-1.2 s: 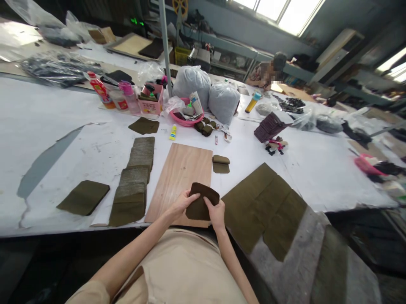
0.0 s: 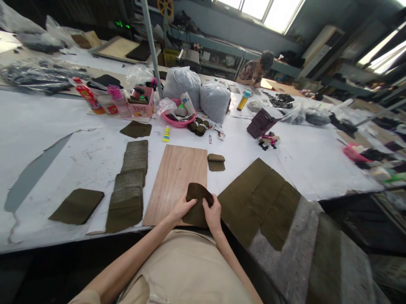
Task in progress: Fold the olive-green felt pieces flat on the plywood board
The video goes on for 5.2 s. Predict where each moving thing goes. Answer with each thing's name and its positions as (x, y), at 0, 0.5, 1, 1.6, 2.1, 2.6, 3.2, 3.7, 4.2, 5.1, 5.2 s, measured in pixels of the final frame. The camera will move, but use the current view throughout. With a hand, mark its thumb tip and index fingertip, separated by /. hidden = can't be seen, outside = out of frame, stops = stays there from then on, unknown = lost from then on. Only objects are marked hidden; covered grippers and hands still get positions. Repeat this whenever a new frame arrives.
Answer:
small stack of olive-green felt pieces: (197, 204) (200, 205) (201, 197) (198, 203) (201, 206) (202, 199) (203, 201) (201, 199) (200, 204) (202, 205) (200, 202)
left hand: (198, 199)/(199, 198) (197, 198)/(197, 196) (195, 197)/(199, 196) (199, 197)/(199, 197) (200, 198)/(201, 193) (198, 197)/(200, 195) (197, 198)/(200, 193) (201, 191)/(202, 190) stops

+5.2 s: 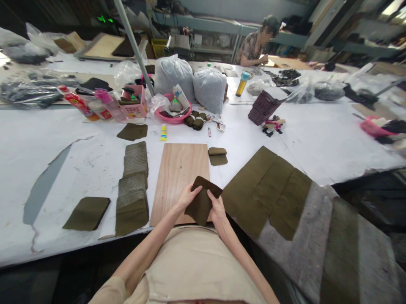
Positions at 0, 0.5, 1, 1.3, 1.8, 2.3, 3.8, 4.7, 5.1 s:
small stack of olive-green felt pieces: (202, 200) (203, 199) (204, 204) (204, 202) (200, 201) (192, 200) (194, 186) stops
left hand: (204, 188)/(204, 189) (202, 189)/(203, 189) (203, 193)/(204, 191) (202, 193)/(203, 191) (199, 193)/(200, 192) (191, 192)/(194, 192) (184, 189)/(186, 186) (172, 185)/(174, 184) (185, 184)/(188, 179)
right hand: (209, 192)/(209, 188) (208, 192)/(211, 189) (209, 193)/(210, 191) (207, 194)/(208, 192) (203, 194)/(206, 191) (196, 192)/(201, 189) (203, 182)/(203, 179) stops

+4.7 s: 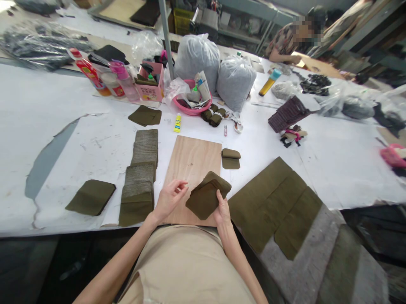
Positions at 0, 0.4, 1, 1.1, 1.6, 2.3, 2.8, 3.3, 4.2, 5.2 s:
left hand: (187, 189)/(188, 186) (201, 191)/(204, 185) (205, 193)/(206, 186) (205, 193)/(204, 187) (197, 203)/(194, 204) (205, 193)/(204, 187) (198, 200)/(196, 198) (190, 188)/(192, 186) (193, 199)/(188, 200) (200, 188)/(201, 185)
right hand: (219, 190)/(218, 185) (217, 191)/(217, 186) (215, 193)/(216, 186) (214, 193)/(216, 187) (219, 192)/(221, 187) (212, 195)/(214, 187) (216, 193)/(217, 186) (211, 193)/(213, 186) (211, 192)/(214, 184) (206, 191)/(207, 187)

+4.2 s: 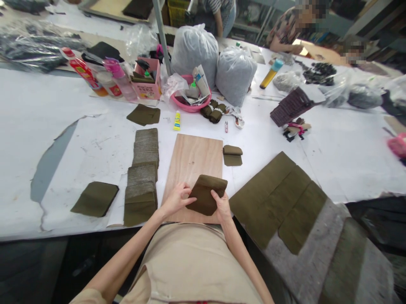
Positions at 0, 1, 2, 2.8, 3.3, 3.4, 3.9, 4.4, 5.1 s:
left hand: (195, 199)/(190, 199) (202, 187)/(203, 183) (192, 186)/(193, 183) (195, 182)/(194, 182) (197, 188)/(197, 186) (197, 190)/(197, 187) (197, 191)/(196, 188) stops
right hand: (213, 191)/(216, 182) (208, 190)/(209, 185) (199, 200)/(195, 195) (201, 201)/(196, 199) (212, 192)/(211, 190) (211, 192)/(211, 191) (211, 194)/(211, 192) (212, 193)/(212, 194) (214, 193)/(215, 191)

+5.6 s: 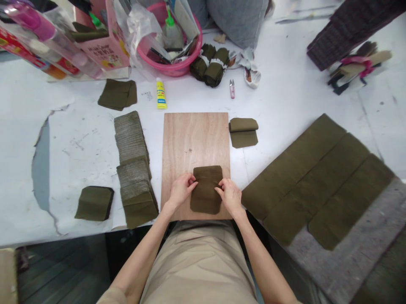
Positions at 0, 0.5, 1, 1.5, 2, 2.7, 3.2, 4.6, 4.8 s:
left hand: (196, 183)/(195, 182) (196, 182)/(195, 182) (198, 184)/(194, 182) (198, 183)/(195, 182) (196, 184)/(194, 180) (197, 185)/(197, 186) (197, 184)/(201, 176) (197, 197)/(193, 205) (197, 197)/(193, 205)
right hand: (218, 186)/(220, 188) (217, 185)/(220, 189) (217, 185)/(220, 189) (217, 185)/(220, 189) (217, 185)/(220, 188) (218, 185)/(219, 181) (218, 187)/(217, 187) (218, 185)/(222, 174) (218, 185)/(222, 174)

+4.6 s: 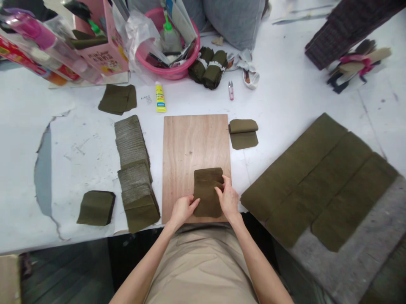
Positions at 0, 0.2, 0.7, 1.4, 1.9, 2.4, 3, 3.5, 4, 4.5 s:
left hand: (198, 199)/(194, 208) (198, 199)/(195, 208) (198, 200)/(194, 208) (197, 200)/(190, 202) (199, 186)/(203, 178) (201, 187)/(201, 186) (198, 191)/(195, 198) stops
right hand: (219, 187)/(222, 176) (219, 187)/(223, 176) (223, 188)/(225, 177) (221, 187)/(221, 180) (220, 187)/(220, 186) (222, 187)/(221, 181) (221, 186)/(223, 174) stops

